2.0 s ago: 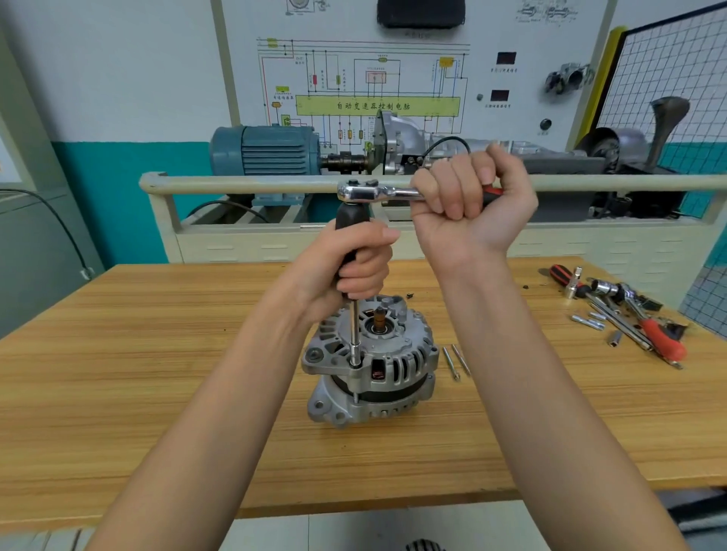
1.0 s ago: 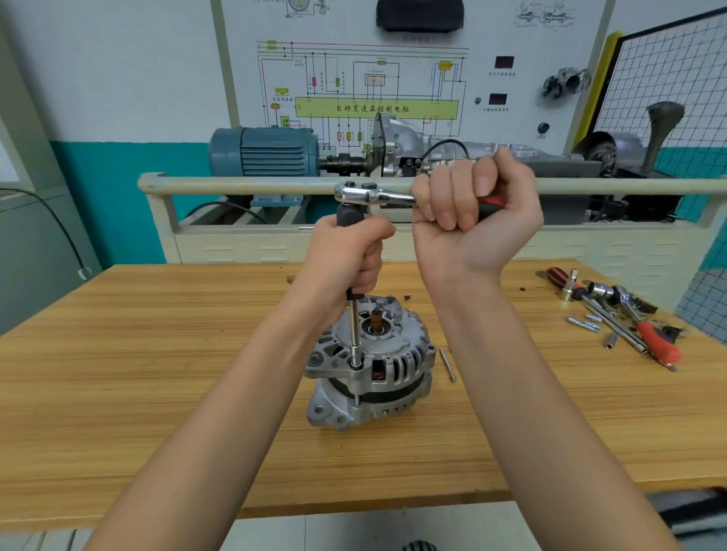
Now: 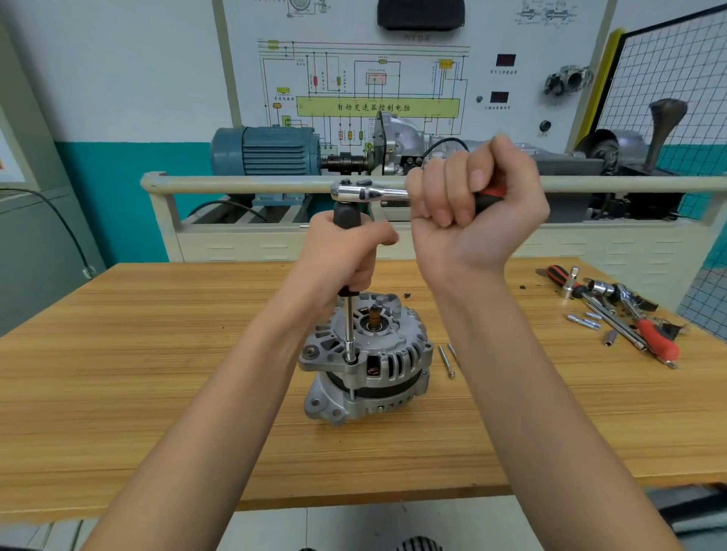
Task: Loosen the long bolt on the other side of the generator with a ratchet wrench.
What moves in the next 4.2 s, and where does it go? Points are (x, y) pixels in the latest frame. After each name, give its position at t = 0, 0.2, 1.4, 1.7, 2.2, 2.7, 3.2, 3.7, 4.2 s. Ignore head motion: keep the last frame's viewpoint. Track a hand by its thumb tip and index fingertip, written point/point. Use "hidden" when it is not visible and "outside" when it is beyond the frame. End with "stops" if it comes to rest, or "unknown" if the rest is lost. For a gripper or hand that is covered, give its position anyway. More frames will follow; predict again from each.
red-handled ratchet wrench with black socket extension: (349, 193) (353, 192) (293, 151) (327, 245) (326, 272) (351, 241) (413, 216) (408, 225) (337, 181)
long steel bolt: (352, 391) (352, 391) (351, 388) (351, 388) (348, 385) (384, 305) (462, 333) (454, 355) (466, 361)
left hand: (392, 240)/(358, 249) (403, 254)/(357, 264) (346, 197)/(310, 224) (342, 297)/(319, 293) (341, 339)/(313, 323) (368, 293)/(343, 288) (438, 254)/(416, 255) (432, 257)/(413, 261) (368, 230)/(342, 233)
right hand: (474, 140)/(478, 192) (471, 151)/(480, 183) (381, 178)/(374, 162) (335, 344)/(337, 337) (341, 350)/(340, 350) (400, 282)/(403, 276) (471, 328)/(471, 326) (452, 367)/(455, 361) (416, 291)/(414, 285)

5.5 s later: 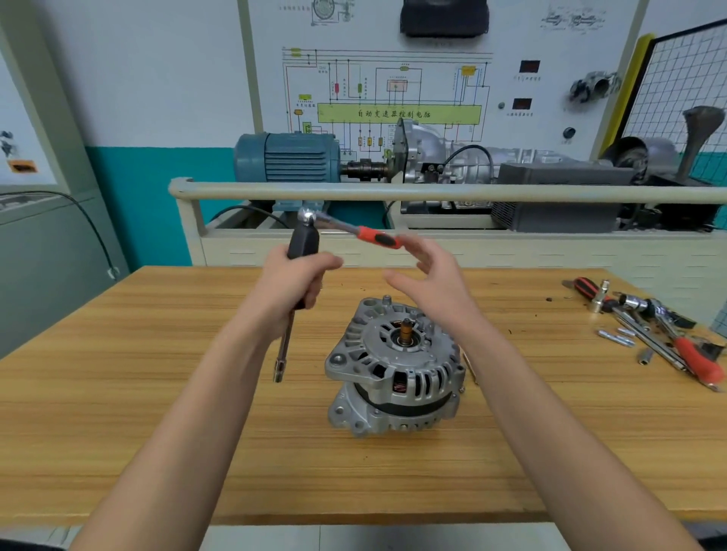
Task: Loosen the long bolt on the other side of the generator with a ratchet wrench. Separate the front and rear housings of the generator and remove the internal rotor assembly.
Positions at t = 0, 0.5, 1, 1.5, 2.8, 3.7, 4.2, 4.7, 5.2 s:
red-handled ratchet wrench with black socket extension: (308, 216) (510, 243) (520, 359) stops
left hand: (341, 261)/(323, 269) (493, 289)/(492, 286) (497, 370)/(491, 368) (543, 357)/(557, 342) (352, 400)/(364, 392) (361, 337)/(352, 339) (350, 323)/(359, 330) (354, 303)/(368, 317) (390, 340)/(357, 328)
right hand: (379, 271)/(393, 231) (568, 283)/(563, 282) (573, 379)/(580, 381) (540, 343)/(539, 337) (344, 390)/(333, 366) (430, 306)/(420, 318) (445, 304)/(430, 312) (433, 312)/(420, 320) (442, 309)/(414, 319)

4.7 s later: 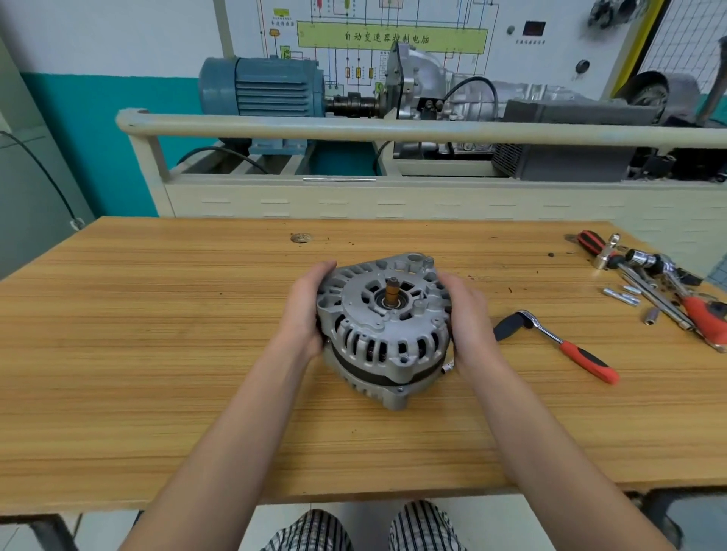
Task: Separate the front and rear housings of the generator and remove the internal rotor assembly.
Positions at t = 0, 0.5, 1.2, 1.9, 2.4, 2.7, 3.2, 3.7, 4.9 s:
silver generator (alternator): (384, 329) (390, 330) (391, 327) (364, 330) (340, 331) (340, 333) (345, 337) (330, 339) (302, 339)
black pulley: hidden hidden hidden hidden (387, 379) (389, 377) (391, 374) (388, 364) (373, 347)
left hand: (341, 261)/(357, 277) (383, 307)/(344, 289) (362, 298)/(355, 295) (327, 306)/(319, 298) (275, 298)/(298, 294) (275, 304)/(313, 308) (370, 279)/(370, 269) (333, 285)/(332, 262) (283, 288)/(274, 270)
right hand: (432, 272)/(417, 280) (442, 268)/(410, 280) (441, 310)/(433, 312) (417, 307)/(415, 293) (393, 291)/(394, 279) (392, 288)/(392, 272) (388, 299)/(393, 288) (370, 298)/(375, 282) (293, 263)/(331, 269)

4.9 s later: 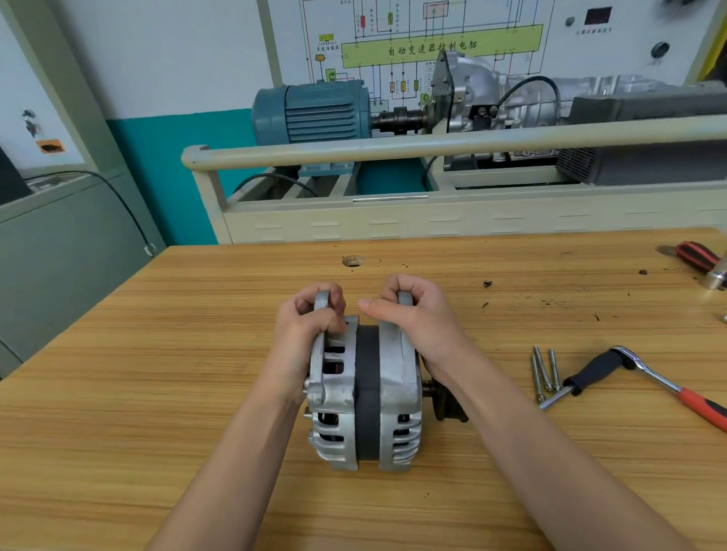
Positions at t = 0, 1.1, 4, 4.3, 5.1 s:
silver generator (alternator): (366, 389) (353, 391) (430, 376) (437, 373) (430, 373)
black pulley: (449, 403) (406, 399) hidden hidden hidden
left hand: (345, 332)/(335, 314) (339, 325)/(324, 323) (377, 318)/(372, 326) (366, 308)/(368, 330) (384, 277)/(377, 303)
right hand: (354, 303)/(396, 312) (354, 313)/(376, 325) unknown

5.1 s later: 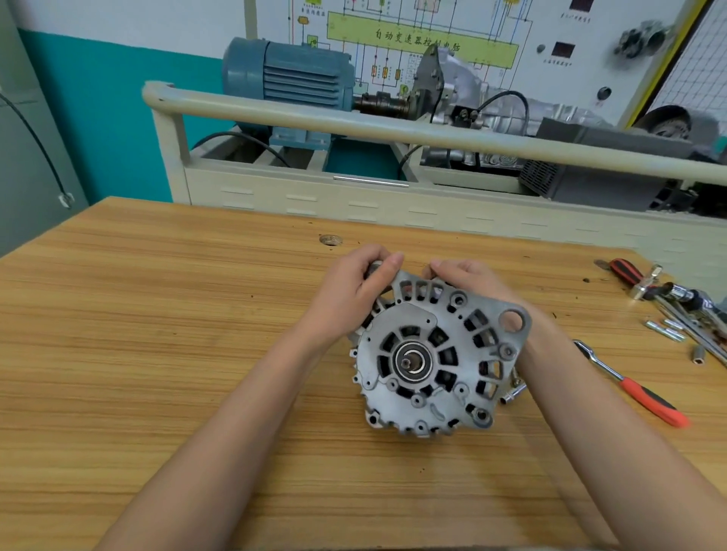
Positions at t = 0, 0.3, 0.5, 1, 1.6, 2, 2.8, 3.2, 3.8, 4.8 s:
silver generator (alternator): (434, 352) (420, 350) (419, 351) (401, 363) (377, 363) (369, 367) (364, 368) (375, 374) (391, 385) (399, 356)
black pulley: hidden hidden hidden (507, 394) hidden hidden (536, 387) stops
left hand: (402, 252)/(394, 278) (410, 241)/(390, 278) (436, 253)/(406, 278) (387, 273)/(378, 276) (371, 256)/(349, 281) (369, 259)/(349, 300) (356, 305)/(354, 278) (360, 338)/(368, 301) (368, 360)/(384, 321) (406, 265)/(408, 277)
right hand: (425, 261)/(424, 284) (420, 260)/(418, 283) (426, 261)/(433, 291) (416, 265)/(432, 288) (386, 257)/(405, 279) (373, 256)/(390, 277) (363, 289)/(388, 282) (394, 319)/(409, 298) (418, 343)/(437, 315) (418, 263)/(434, 275)

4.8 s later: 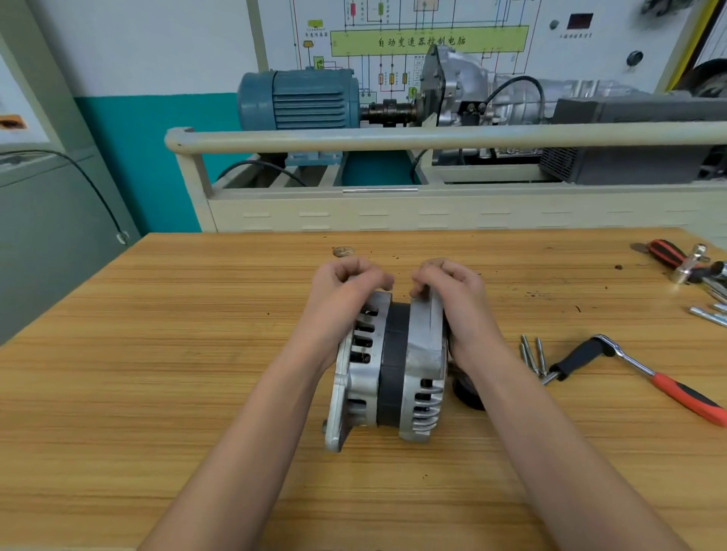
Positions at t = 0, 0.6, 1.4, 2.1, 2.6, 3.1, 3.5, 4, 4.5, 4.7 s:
silver generator (alternator): (390, 366) (388, 366) (389, 364) (390, 367) (401, 370) (393, 379) (386, 380) (371, 382) (357, 360) (360, 352)
left hand: (391, 276)/(389, 289) (382, 262)/(363, 301) (382, 259)/(369, 293) (369, 264)/(357, 289) (393, 255)/(379, 282) (390, 263)/(375, 283) (391, 265)/(377, 279) (387, 266)/(370, 278) (358, 265)/(338, 277) (353, 265)/(329, 274)
right hand: (405, 272)/(418, 284) (408, 273)/(431, 293) (413, 251)/(428, 285) (411, 290)/(407, 281) (421, 282)/(448, 307) (411, 282)/(433, 319) (398, 298)/(417, 321) (372, 309)/(394, 329) (359, 262)/(339, 271) (439, 286)/(426, 277)

